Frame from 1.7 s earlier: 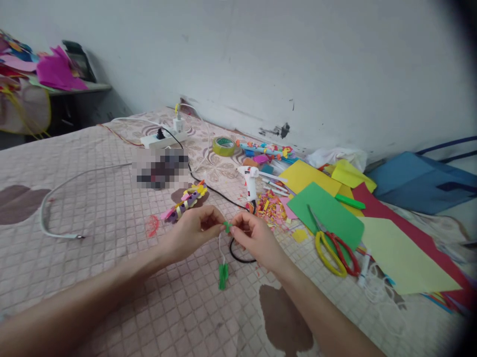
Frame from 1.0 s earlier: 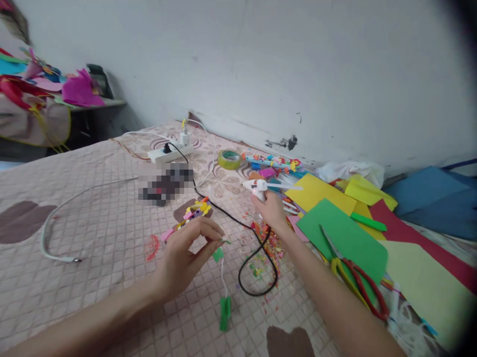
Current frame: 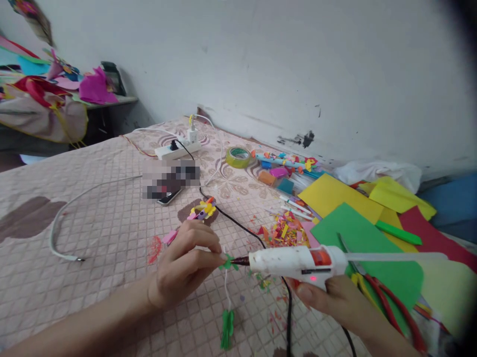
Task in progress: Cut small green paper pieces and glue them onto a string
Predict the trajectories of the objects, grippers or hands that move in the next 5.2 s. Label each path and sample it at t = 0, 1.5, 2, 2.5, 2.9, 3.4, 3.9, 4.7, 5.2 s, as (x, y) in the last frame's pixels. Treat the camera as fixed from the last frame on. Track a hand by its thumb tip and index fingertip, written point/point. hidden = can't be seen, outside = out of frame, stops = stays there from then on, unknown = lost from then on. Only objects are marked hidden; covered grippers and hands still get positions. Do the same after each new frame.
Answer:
white hot glue gun: (304, 264) (309, 267) (302, 220) (266, 194) (268, 199) stops
white string with green paper tassel: (228, 314) (227, 318) (227, 321) (226, 326) (227, 330) (228, 321) (229, 319) (230, 318) (230, 323)
small green paper cutout: (226, 262) (227, 264) (223, 264) (220, 245) (228, 244) (210, 267) (209, 266) (216, 276) (219, 272)
small green paper cutout: (234, 265) (232, 267) (229, 262) (218, 268) (220, 274) (223, 263) (220, 261) (241, 266) outside
left hand: (225, 259)/(229, 263) (223, 260)/(228, 266) (218, 254)/(223, 265) (218, 243)/(217, 247) (225, 247)/(218, 245) (209, 276)/(201, 280) (208, 274)/(203, 277) (216, 283)/(211, 286) (219, 279)/(213, 281)
right hand: (292, 287)/(292, 293) (296, 288)/(290, 287) (291, 229)/(297, 251) (266, 202)/(268, 198) (247, 275)/(243, 283) (233, 269)/(228, 270) (228, 266)/(227, 263) (247, 270)/(248, 269) (267, 308)/(263, 317)

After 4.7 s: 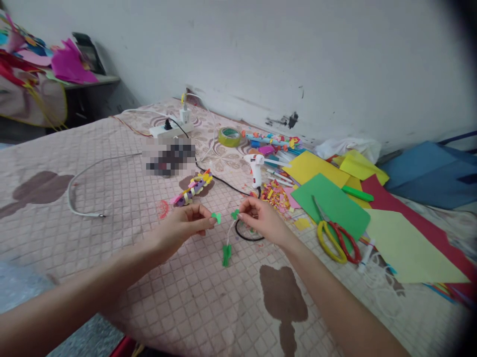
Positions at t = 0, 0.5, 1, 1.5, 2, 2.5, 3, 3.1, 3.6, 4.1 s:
white string with green paper tassel: (227, 247) (228, 248) (230, 238) (233, 238) (237, 235) (237, 236) (241, 231) (241, 231) (238, 231) (227, 243)
small green paper cutout: (216, 217) (218, 215) (232, 226) (238, 228) (242, 229) (243, 230) (241, 229) (241, 229) (238, 226) (234, 227)
small green paper cutout: (235, 214) (254, 262) stops
left hand: (217, 220)/(212, 224) (219, 218)/(214, 222) (233, 229)/(226, 229) (241, 231)/(233, 229) (242, 230)/(236, 231) (239, 229)/(236, 231) (238, 231)/(238, 227) (240, 234)/(239, 226) (239, 225)/(237, 229) (239, 237)/(232, 232)
right hand: (239, 217)/(240, 215) (254, 236)/(251, 242) (244, 229)/(241, 234) (248, 225)/(242, 224) (253, 227)/(246, 226) (251, 228)/(245, 225) (249, 227)/(239, 221) (249, 226)/(239, 220) (248, 223)/(242, 217) (247, 210)/(244, 209)

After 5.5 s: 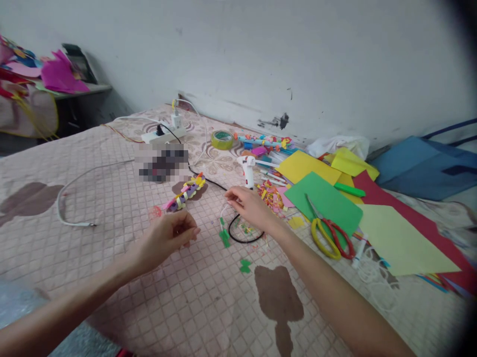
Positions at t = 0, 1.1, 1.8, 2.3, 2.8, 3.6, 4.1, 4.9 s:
white string with green paper tassel: (224, 232) (224, 234) (222, 233) (223, 231) (223, 231) (240, 237) (227, 228) (224, 233)
small green paper cutout: (244, 266) (244, 266) (245, 253) (245, 247) (245, 249) (251, 238) (253, 230) (243, 202)
left hand: (201, 231)/(194, 236) (237, 218)/(241, 221) (225, 196)/(226, 195) (219, 189)/(219, 188) (225, 199)/(225, 201) (243, 238)/(246, 243) (246, 229)/(246, 230) (235, 200)/(231, 205)
right hand: (230, 201)/(224, 200) (253, 212)/(249, 215) (233, 251)/(225, 246) (256, 256)/(250, 253) (255, 255)/(247, 253) (258, 245)/(253, 246) (254, 236)/(254, 240) (288, 210)/(285, 216)

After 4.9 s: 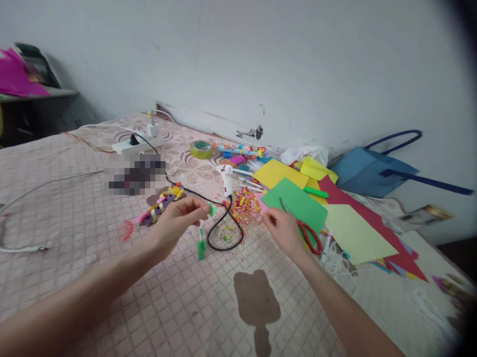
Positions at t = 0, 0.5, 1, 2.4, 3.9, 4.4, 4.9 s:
white hot glue gun: (227, 178) (226, 174) (258, 190) (255, 207) (227, 176) stops
white string with green paper tassel: (201, 243) (200, 239) (200, 235) (203, 226) (199, 230) (201, 240) (200, 239)
small green paper cutout: (201, 233) (200, 229) (199, 225) hidden (199, 221) (201, 230) hidden
small green paper cutout: (212, 209) (202, 202) (204, 209) (206, 216) (199, 207) (196, 203) (199, 232)
left hand: (212, 208)/(208, 214) (202, 200)/(200, 206) (200, 208)/(201, 210) (200, 212)/(206, 212) (191, 205)/(194, 205) (194, 204)/(192, 204) (191, 237)/(193, 238)
right hand: (264, 215)/(262, 220) (220, 182)/(226, 182) (254, 204)/(257, 223) (254, 226)/(264, 248) (231, 183)/(231, 181) (207, 225)/(200, 225) (212, 219)/(205, 223)

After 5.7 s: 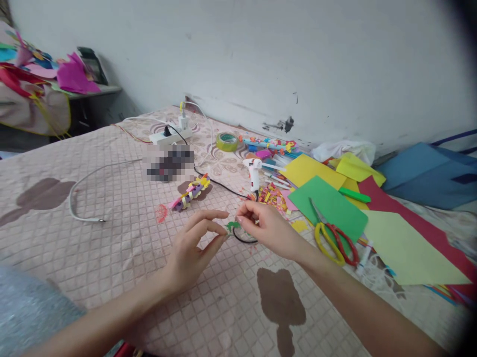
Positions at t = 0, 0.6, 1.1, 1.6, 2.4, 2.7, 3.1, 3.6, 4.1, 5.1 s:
white string with green paper tassel: (230, 229) (231, 231) (231, 232) (231, 232) (231, 239) (231, 239) (230, 238) (231, 236) (239, 234) (248, 238)
small green paper cutout: (233, 225) (233, 227) (233, 228) (233, 228) (234, 229) (233, 227) (232, 226) (236, 224) (251, 222) (256, 233)
left hand: (222, 234)/(225, 237) (226, 233)/(227, 234) (227, 235)/(226, 234) (228, 231)/(227, 232) (229, 231)/(228, 233) (231, 230)/(227, 233) (232, 228)/(223, 216) (230, 221)/(237, 220) (252, 226)/(247, 228) (256, 233)/(252, 240)
right hand: (241, 219)/(239, 224) (240, 221)/(240, 227) (240, 222)/(240, 228) (240, 222)/(239, 228) (239, 221)/(238, 227) (238, 220)/(237, 227) (239, 223)/(241, 228) (242, 217)/(246, 226) (260, 219)/(262, 228) (262, 237)/(258, 229)

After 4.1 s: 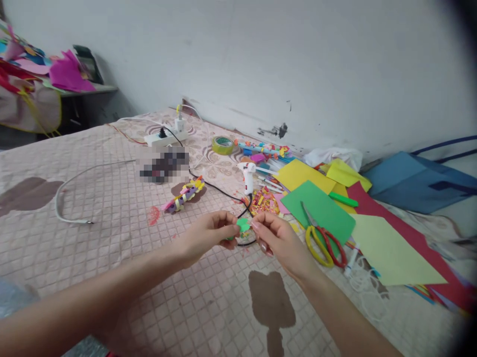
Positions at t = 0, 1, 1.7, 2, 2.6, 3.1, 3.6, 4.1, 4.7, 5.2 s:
white string with green paper tassel: (232, 237) (240, 241) (230, 245) stops
small green paper cutout: (243, 225) (248, 236) (246, 237) (246, 239) (246, 241) (244, 244) (242, 242) (243, 242) (243, 239) (243, 236)
left hand: (245, 228)/(240, 231) (249, 236)/(244, 243) (246, 232)/(241, 243) (248, 232)/(241, 245) (250, 231)/(240, 245) (248, 234)/(239, 245) (248, 233)/(239, 243) (248, 234)/(239, 244) (248, 232)/(239, 245) (248, 246)/(246, 237)
right hand: (252, 222)/(254, 231) (254, 239)/(250, 232) (253, 244)/(248, 233) (254, 243)/(251, 240) (255, 242)/(249, 240) (249, 253)/(247, 241) (251, 250)/(246, 246) (250, 248)/(246, 246) (253, 245)/(246, 246) (252, 242)/(246, 242)

